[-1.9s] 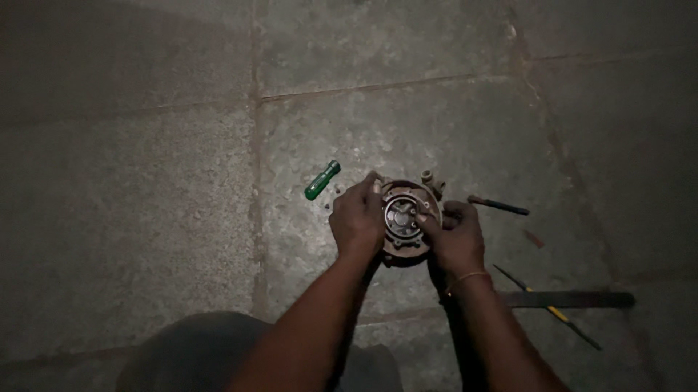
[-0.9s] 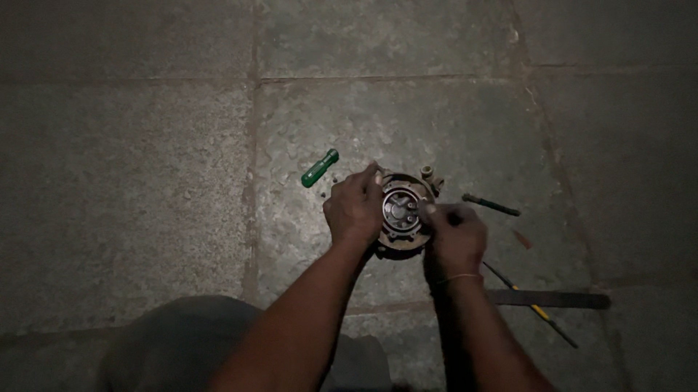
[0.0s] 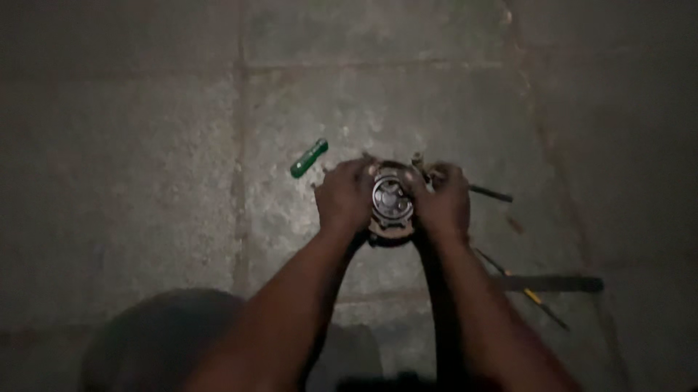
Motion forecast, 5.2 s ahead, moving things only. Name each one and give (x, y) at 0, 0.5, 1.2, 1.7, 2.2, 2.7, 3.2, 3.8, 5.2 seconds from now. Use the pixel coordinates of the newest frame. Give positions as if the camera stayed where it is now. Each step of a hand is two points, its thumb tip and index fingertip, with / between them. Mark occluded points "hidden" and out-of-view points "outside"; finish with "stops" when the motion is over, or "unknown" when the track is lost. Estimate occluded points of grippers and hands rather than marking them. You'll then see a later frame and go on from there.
small piece of sandpaper: (408, 173) (406, 170) (389, 162) (385, 163) hidden hidden hidden (368, 177) (365, 165)
left hand: (372, 171)/(371, 161) (372, 169)/(371, 162) (371, 171)/(371, 163) (367, 165)/(367, 160) (366, 163)/(366, 157) (360, 157)/(367, 156) (359, 159)/(365, 163) (349, 151)/(369, 161) (347, 151)/(358, 163)
right hand: (409, 179)/(439, 173) (406, 178)/(447, 167) (391, 169)/(430, 156) (380, 167)/(434, 143) (372, 178)/(428, 152) (371, 195)/(424, 160) (374, 197)/(426, 161) (367, 174)/(420, 140) (367, 177)/(414, 142)

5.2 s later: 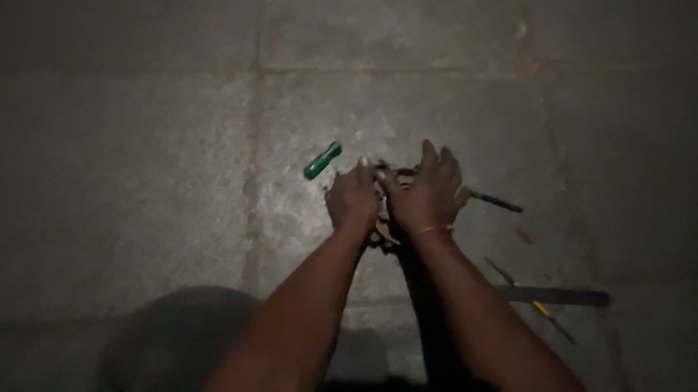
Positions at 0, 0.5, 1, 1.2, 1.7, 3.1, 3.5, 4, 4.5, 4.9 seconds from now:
small piece of sandpaper: (381, 171) (381, 174) (381, 178) (383, 165) (381, 169) (383, 165) (382, 166) (405, 163) (462, 162) (436, 204)
left hand: (365, 157)/(374, 169) (364, 158)/(378, 169) (366, 158)/(373, 179) (365, 160)/(373, 174) (365, 163)/(379, 185) (367, 160)/(369, 173) (367, 160)/(370, 175) (371, 164)/(374, 171) (390, 170)/(378, 176) (391, 167)/(380, 171)
right hand: (383, 183)/(431, 151) (379, 191)/(429, 155) (384, 182)/(432, 152) (380, 171)/(431, 144) (388, 169)/(433, 143) (386, 168)/(434, 148) (386, 170)/(434, 146) (399, 167)/(447, 146) (458, 161)/(457, 160) (439, 199)/(442, 196)

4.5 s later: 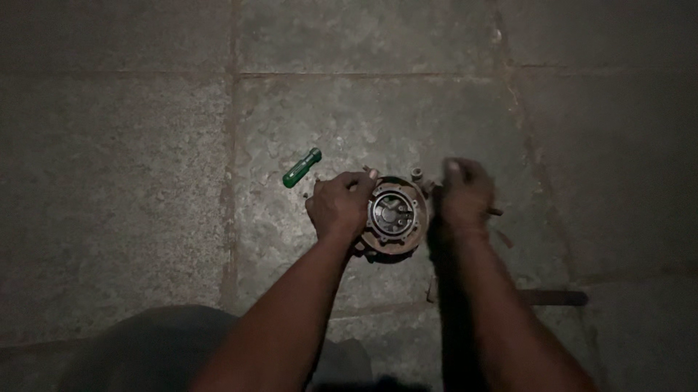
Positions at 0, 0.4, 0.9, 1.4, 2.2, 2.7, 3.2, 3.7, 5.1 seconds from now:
small piece of sandpaper: (450, 166) (425, 208) (422, 211) (424, 233) (422, 226) (419, 231) (419, 205) (420, 222) (411, 234)
left hand: (377, 174)/(364, 180) (378, 171)/(367, 175) (379, 170)/(366, 173) (382, 169)/(370, 170) (380, 170)/(366, 171) (378, 169)/(365, 170) (373, 171)/(335, 143) (389, 188)/(382, 161) (388, 186)/(379, 165)
right hand: (447, 165)/(446, 163) (427, 203)/(431, 201) (424, 206)/(432, 214) (426, 222)/(433, 233) (425, 222)/(428, 235) (424, 222)/(433, 230) (421, 196)/(425, 203) (420, 213)/(428, 224) (412, 222)/(422, 234)

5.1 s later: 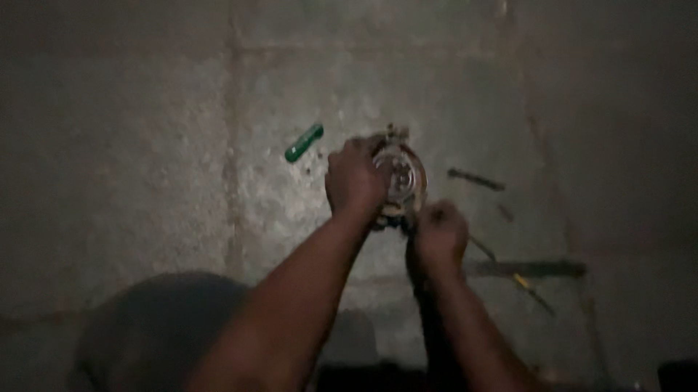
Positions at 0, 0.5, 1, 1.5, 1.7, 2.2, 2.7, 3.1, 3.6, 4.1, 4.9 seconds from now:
round metal housing: (390, 181) (380, 171) (366, 175) (368, 175) (370, 177) stops
small piece of sandpaper: (412, 215) (415, 185) (421, 183) (416, 181) (422, 181) (409, 167) (400, 160) (400, 158) (404, 164) (411, 186) (411, 194)
left hand: (390, 165)/(381, 144) (373, 155)/(350, 140) (347, 169)/(321, 175) (401, 200)/(371, 133) (401, 216)/(367, 139) (399, 215)/(377, 142) (400, 213)/(371, 142) (400, 213)/(374, 142) (401, 215)/(375, 142) (403, 209)/(377, 141) (402, 201)/(376, 141)
right hand: (414, 202)/(423, 214) (422, 179)/(424, 187) (425, 180)/(421, 182) (422, 181)/(418, 179) (425, 176)/(419, 178) (407, 160)/(411, 162) (403, 159)/(413, 160) (404, 156)/(412, 159) (404, 159)/(414, 161) (410, 175)/(418, 178) (413, 190)/(421, 191)

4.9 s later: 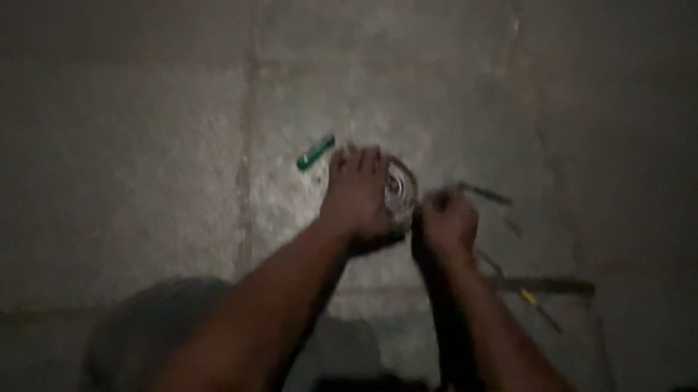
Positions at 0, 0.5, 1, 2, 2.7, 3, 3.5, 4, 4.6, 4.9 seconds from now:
round metal housing: (383, 191) (383, 189) (381, 191) (374, 181) (377, 182) (377, 181) (382, 177) stops
small piece of sandpaper: (419, 208) (407, 217) (411, 214) (409, 191) (410, 198) (401, 204) (411, 208) (407, 195) (415, 197) (397, 203)
left hand: (411, 215)/(385, 155) (411, 223)/(384, 154) (404, 219)/(382, 157) (384, 233)/(362, 149) (389, 230)/(367, 148) (388, 231)/(364, 146) (389, 232)/(368, 145) (391, 229)/(368, 139) (396, 222)/(371, 133) (393, 227)/(368, 137)
right hand: (421, 204)/(429, 205) (418, 205)/(427, 206) (417, 205)/(423, 209) (408, 188)/(415, 189) (406, 196)/(412, 200) (399, 201)/(406, 203) (413, 199)/(421, 203) (403, 196)/(411, 197) (412, 195)/(421, 198) (399, 197)/(411, 199)

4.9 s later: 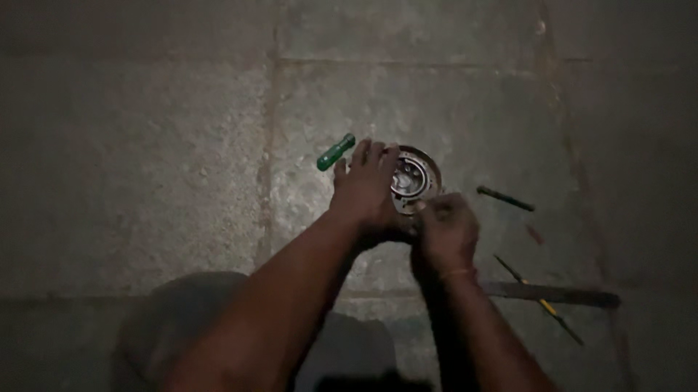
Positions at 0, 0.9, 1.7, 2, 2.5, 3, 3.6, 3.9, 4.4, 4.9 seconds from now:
round metal housing: (406, 181) (400, 189) (396, 194) (389, 198) (392, 191) stops
small piece of sandpaper: (418, 209) hidden (444, 215) (431, 226) (414, 205) (387, 199) (384, 199) (382, 197) (383, 209) (382, 201)
left hand: (414, 234)/(392, 144) (413, 226)/(391, 153) (400, 244)/(385, 166) (369, 172)/(333, 157) (357, 182)/(349, 173) (357, 183)/(352, 171) (358, 183)/(352, 171) (357, 183)/(351, 173) (361, 186)/(349, 172) (362, 188)/(349, 174)
right hand: (420, 204)/(431, 206) (414, 211)/(425, 213) (442, 211)/(452, 209) (434, 225)/(432, 222) (423, 203)/(426, 199) (385, 204)/(397, 193) (380, 236)/(380, 209) (379, 240)/(379, 203) stops

